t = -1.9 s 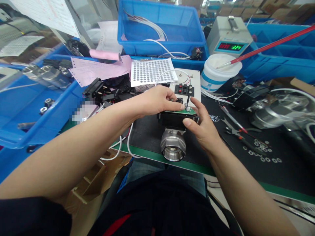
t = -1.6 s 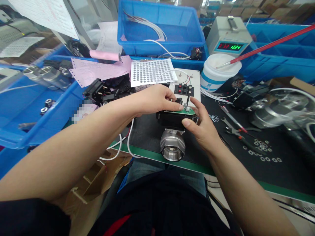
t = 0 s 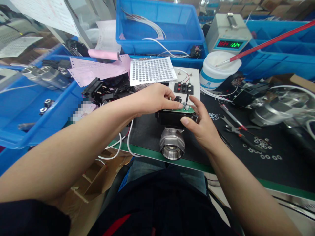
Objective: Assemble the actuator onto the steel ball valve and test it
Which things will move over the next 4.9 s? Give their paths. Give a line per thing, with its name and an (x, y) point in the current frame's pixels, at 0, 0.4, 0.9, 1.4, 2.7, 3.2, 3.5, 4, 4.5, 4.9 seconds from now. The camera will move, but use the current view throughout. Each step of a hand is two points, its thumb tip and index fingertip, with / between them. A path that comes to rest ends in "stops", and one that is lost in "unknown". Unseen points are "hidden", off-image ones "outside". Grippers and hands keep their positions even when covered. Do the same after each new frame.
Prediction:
left hand: (182, 106)/(172, 108) (182, 107)/(172, 108) (182, 107)/(173, 108) (182, 107)/(173, 108) (183, 106)/(173, 108) (183, 108)/(176, 108) (182, 108)/(176, 108) (183, 107)/(174, 108) (182, 107)/(174, 109) (174, 99)/(169, 88)

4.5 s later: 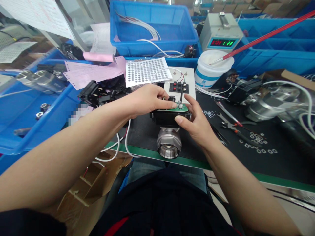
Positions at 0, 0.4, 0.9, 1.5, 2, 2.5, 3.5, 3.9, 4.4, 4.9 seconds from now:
black actuator with green circuit board on steel ball valve: (170, 121) (172, 119) (170, 122) (164, 116) (162, 117) (168, 115) (171, 116) (171, 116) (171, 116) (169, 118)
left hand: (176, 105)/(168, 108) (166, 99)/(162, 88) (167, 122)/(155, 96) (159, 114)/(152, 94) (158, 114)/(150, 97) (161, 111)/(154, 95) (165, 111)/(158, 97) (165, 112)/(158, 97) (165, 111)/(158, 97) (163, 115)/(156, 97)
right hand: (175, 118)/(184, 96) (179, 117)/(186, 93) (207, 51)/(194, 61) (178, 47)/(172, 65) (192, 81)/(186, 74) (189, 110)/(181, 93) (191, 111)/(184, 95) (190, 112)/(184, 96) (191, 112)/(183, 96) (195, 116)/(187, 94)

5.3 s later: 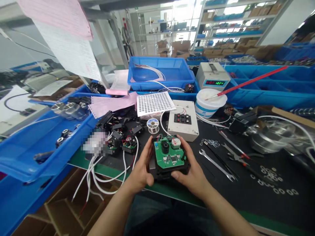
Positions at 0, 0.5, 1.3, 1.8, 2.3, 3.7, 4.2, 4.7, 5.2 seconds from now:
black actuator with green circuit board on steel ball valve: (169, 159) (177, 162) (162, 170) (163, 171) (163, 171) (171, 173) (175, 170) (178, 167) (176, 168)
left hand: (155, 178)/(153, 137) (163, 173)/(161, 141) (154, 204)/(147, 146) (155, 203)/(149, 145) (154, 204)/(148, 146) (174, 191)/(158, 146) unknown
right hand: (172, 173)/(181, 138) (187, 184)/(200, 152) (177, 106)/(177, 106) stops

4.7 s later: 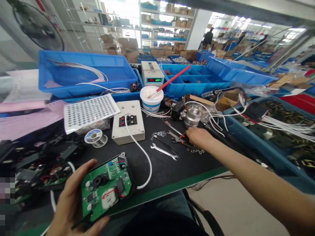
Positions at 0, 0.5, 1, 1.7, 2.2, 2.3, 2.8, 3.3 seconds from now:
black actuator with green circuit board on steel ball valve: (106, 188) (99, 194) (93, 200) (86, 203) (87, 201) (86, 199) (84, 200) (85, 202)
thin black hex key: hidden hidden hidden (157, 158) (104, 216) (101, 215) (110, 205) (127, 179)
left hand: (106, 210)/(91, 167) (97, 220)/(76, 176) (95, 235)/(73, 178) (94, 222)/(68, 190) (85, 226)/(83, 225) (81, 225)/(79, 227) (77, 229)/(71, 234) outside/(66, 192)
right hand: (192, 135)/(190, 136) (182, 146)/(183, 147) (158, 160)/(158, 161) (156, 166)/(157, 170) (119, 213)/(117, 223) (119, 219)/(114, 217) (137, 188)/(130, 188) (138, 177)/(135, 175)

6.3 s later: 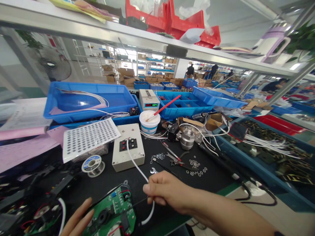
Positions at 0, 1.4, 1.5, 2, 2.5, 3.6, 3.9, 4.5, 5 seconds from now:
black actuator with green circuit board on steel ball valve: hidden (105, 233) (103, 230) (101, 235) (108, 231) outside (94, 221) (92, 208) (96, 202)
thin black hex key: (140, 202) (137, 207) (138, 205) (137, 208) (162, 193) hidden hidden hidden hidden
right hand: (143, 190)/(152, 200) (144, 203)/(153, 210) (143, 203)/(151, 214) (141, 207)/(151, 218) (165, 187)/(170, 195) (129, 134)/(129, 134) (124, 126)/(124, 127) (119, 133)/(120, 131) (116, 134)/(118, 130)

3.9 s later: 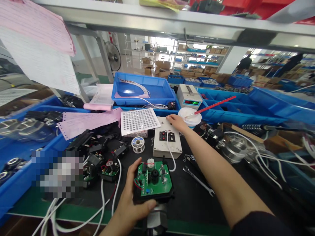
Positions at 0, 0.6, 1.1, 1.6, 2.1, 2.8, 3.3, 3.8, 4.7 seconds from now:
black actuator with green circuit board on steel ball valve: (155, 189) (151, 178) (152, 174) (151, 174) (151, 174) (150, 173) (150, 172) stops
left hand: (152, 201)/(139, 162) (149, 177)/(140, 155) (149, 171)/(141, 153) (148, 169)/(139, 153) (148, 171)/(139, 153) (146, 170)/(138, 152) (146, 168)/(138, 152) stops
right hand: (168, 118)/(167, 119) (163, 124)/(163, 121) (160, 123)/(161, 120) (160, 121)/(161, 121) (161, 121)/(161, 121) (161, 121)/(161, 121) (161, 121)/(161, 121) (162, 121)/(162, 122) (162, 121)/(162, 125)

